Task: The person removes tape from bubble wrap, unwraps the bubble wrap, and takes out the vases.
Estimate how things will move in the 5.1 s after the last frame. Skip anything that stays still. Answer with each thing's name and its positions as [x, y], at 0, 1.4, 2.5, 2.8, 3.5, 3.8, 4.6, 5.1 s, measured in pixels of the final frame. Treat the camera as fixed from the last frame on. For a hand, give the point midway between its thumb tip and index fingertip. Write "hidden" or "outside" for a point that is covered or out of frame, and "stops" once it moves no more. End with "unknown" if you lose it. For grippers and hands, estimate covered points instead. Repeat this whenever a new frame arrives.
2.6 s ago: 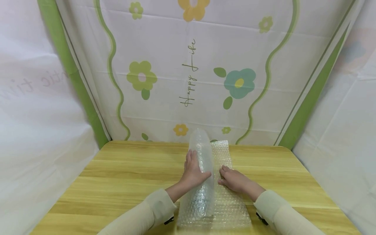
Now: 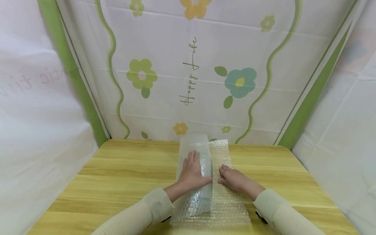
clear bubble wrap sheet: [203, 186] [197, 186] [190, 186] [188, 185] [187, 185] stops
left hand: [205, 167] [189, 160] [167, 162] [163, 165] [157, 166] [154, 165] [146, 166] [144, 169]

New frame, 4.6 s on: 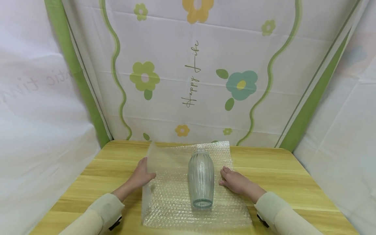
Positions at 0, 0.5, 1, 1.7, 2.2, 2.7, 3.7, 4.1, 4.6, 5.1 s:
left hand: [148, 167] [146, 170] [142, 175] [142, 180] [146, 181] [150, 181] [150, 183] unknown
right hand: [221, 178] [222, 178] [222, 178] [222, 178] [222, 178] [222, 178] [221, 179] [222, 178] [221, 174] [220, 166]

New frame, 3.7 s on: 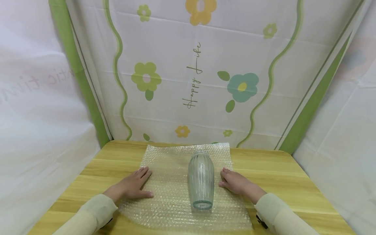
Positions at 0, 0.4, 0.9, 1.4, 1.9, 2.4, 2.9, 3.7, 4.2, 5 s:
right hand: [221, 180] [221, 180] [221, 176] [220, 168] [218, 162] [213, 161] [204, 165] [200, 168] stops

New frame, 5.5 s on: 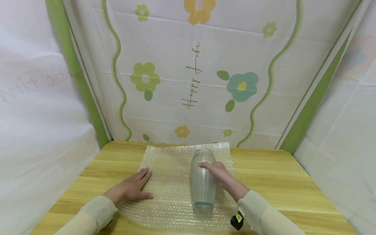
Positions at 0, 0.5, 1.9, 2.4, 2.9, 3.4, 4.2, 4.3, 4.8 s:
ribbed glass vase: [203, 179] [204, 175] [212, 161] [218, 155] [223, 151] [230, 146] [247, 143] [250, 143] [264, 144]
right hand: [202, 169] [204, 165] [216, 149] [223, 145] [227, 143] [234, 142] [252, 139] [254, 139] [268, 140]

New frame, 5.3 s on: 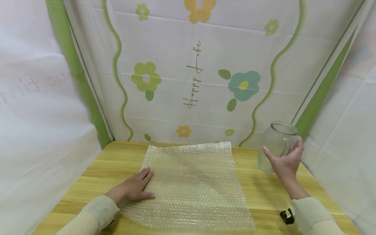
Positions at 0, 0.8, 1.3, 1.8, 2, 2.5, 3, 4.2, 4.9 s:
ribbed glass vase: [277, 147] [293, 152] [298, 155] [304, 159] [305, 160] [307, 162] hidden [306, 162] [306, 163]
right hand: [283, 142] [299, 147] [306, 150] [311, 154] [313, 155] [315, 157] unknown

